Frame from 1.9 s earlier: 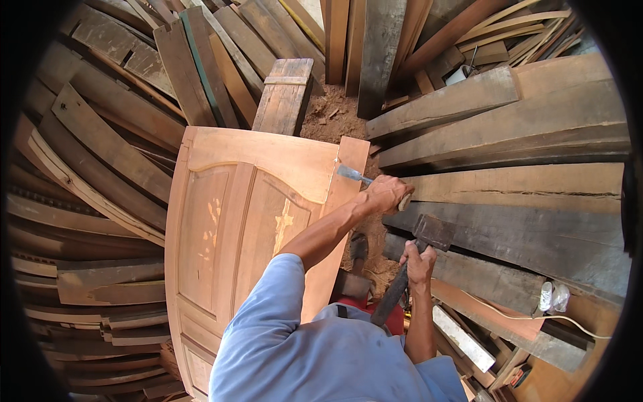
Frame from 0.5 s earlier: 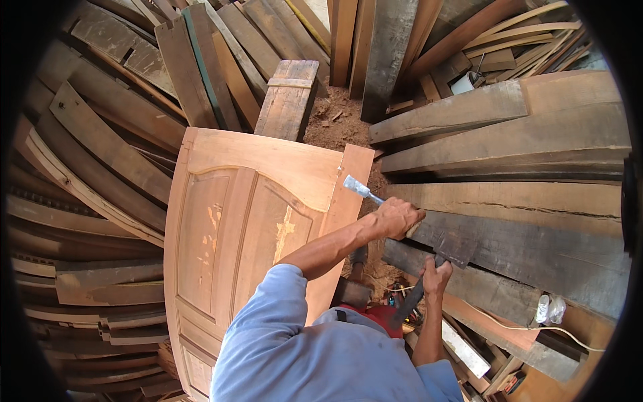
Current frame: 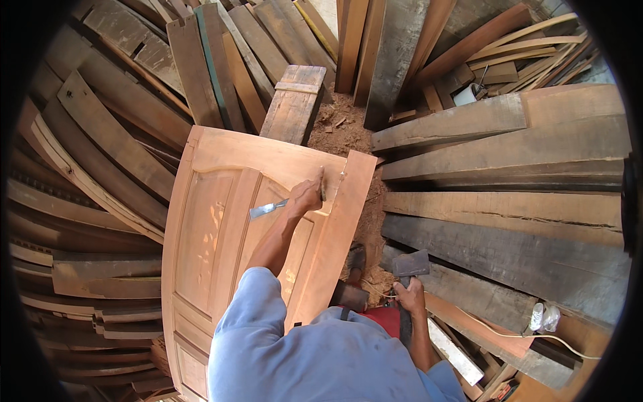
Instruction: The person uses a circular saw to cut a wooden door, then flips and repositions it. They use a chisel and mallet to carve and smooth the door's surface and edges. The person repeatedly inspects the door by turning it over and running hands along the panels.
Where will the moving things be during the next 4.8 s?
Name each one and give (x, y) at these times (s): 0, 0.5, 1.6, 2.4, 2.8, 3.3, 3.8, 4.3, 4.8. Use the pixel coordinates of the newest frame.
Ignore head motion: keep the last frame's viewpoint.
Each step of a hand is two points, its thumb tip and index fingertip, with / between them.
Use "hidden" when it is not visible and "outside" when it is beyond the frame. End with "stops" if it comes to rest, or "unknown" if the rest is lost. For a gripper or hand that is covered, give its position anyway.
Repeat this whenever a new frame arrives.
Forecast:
wood-handled chisel: (285, 203) (306, 188) (328, 245) (342, 247) (336, 251) (250, 162) (237, 135) (232, 131) (232, 133)
dark wooden mallet: (406, 287) (406, 281) (358, 145) (371, 159) (372, 172) (352, 143) (323, 140) (297, 108) (285, 137)
left hand: (314, 198)/(318, 166) (335, 193)/(347, 167) (350, 225)/(338, 207) (365, 232)/(364, 229) (363, 239)/(363, 234) (277, 152)/(279, 150) (259, 134)/(262, 127) (254, 131)/(247, 125) (253, 132)/(248, 126)
right hand: (397, 284)/(400, 286) (394, 278)/(398, 282) (341, 142)/(343, 140) (350, 154)/(360, 148) (354, 167)/(361, 163) (334, 137)/(336, 135) (317, 143)/(320, 143) (289, 114)/(290, 107) (277, 143)/(279, 144)

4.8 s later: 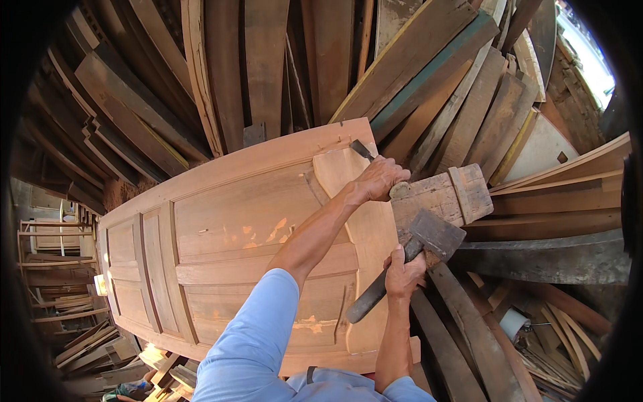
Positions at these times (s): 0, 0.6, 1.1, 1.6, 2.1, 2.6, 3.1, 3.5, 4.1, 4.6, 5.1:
wood-handled chisel: (378, 165) (367, 156) (370, 161) (367, 161) (361, 167) (356, 173) (348, 169) (344, 175) (348, 167) (293, 179) (306, 225)
dark wooden mallet: (411, 254) (391, 238) (440, 261) (417, 250) (386, 246) (436, 260) (440, 269) (373, 260) (374, 242) (384, 276) (392, 274)
left hand: (393, 191)/(398, 183) (385, 185)/(390, 177) (381, 186)/(389, 177) (382, 187)/(388, 179) (373, 193)/(382, 186) (369, 201)/(381, 191) (365, 194)/(374, 186) (360, 198)/(367, 191) (364, 191)/(375, 180) (321, 177)/(323, 145) (333, 233)/(335, 225)
right hand: (399, 248)/(400, 250) (387, 228)/(392, 229) (431, 252)/(431, 250) (408, 231)/(411, 233) (379, 238)/(381, 239) (430, 249)/(430, 247) (437, 258)/(437, 253) (364, 251)/(366, 255) (369, 227)/(375, 227) (374, 271)/(375, 275) (387, 260)/(385, 265)

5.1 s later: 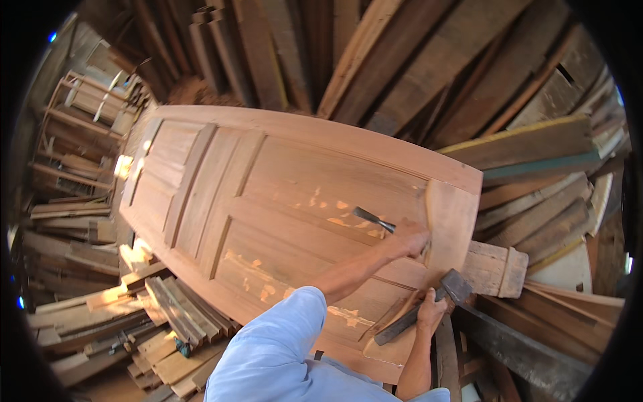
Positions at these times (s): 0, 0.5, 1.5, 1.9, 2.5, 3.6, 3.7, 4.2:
wood-handled chisel: (390, 228) (279, 303) (292, 294) (275, 303) (279, 313) (286, 370) (281, 374) (244, 370)
dark wooden mallet: (430, 304) (430, 295) (408, 302) (310, 346) (293, 335) (299, 380) (293, 384) (254, 382)
left hand: (410, 247)/(415, 242) (313, 304)/(307, 269) (319, 297)/(318, 268) (299, 336)/(316, 323) (272, 340)/(279, 323) (274, 267)/(284, 246) (273, 266)/(284, 245) (272, 259)/(282, 239)
right hand: (433, 290)/(428, 294) (435, 278)/(430, 281) (413, 282)/(411, 286) (305, 320)/(307, 313) (288, 315)/(291, 304) (299, 373)/(307, 367) (293, 377)/(301, 371) (254, 374)/(260, 373)

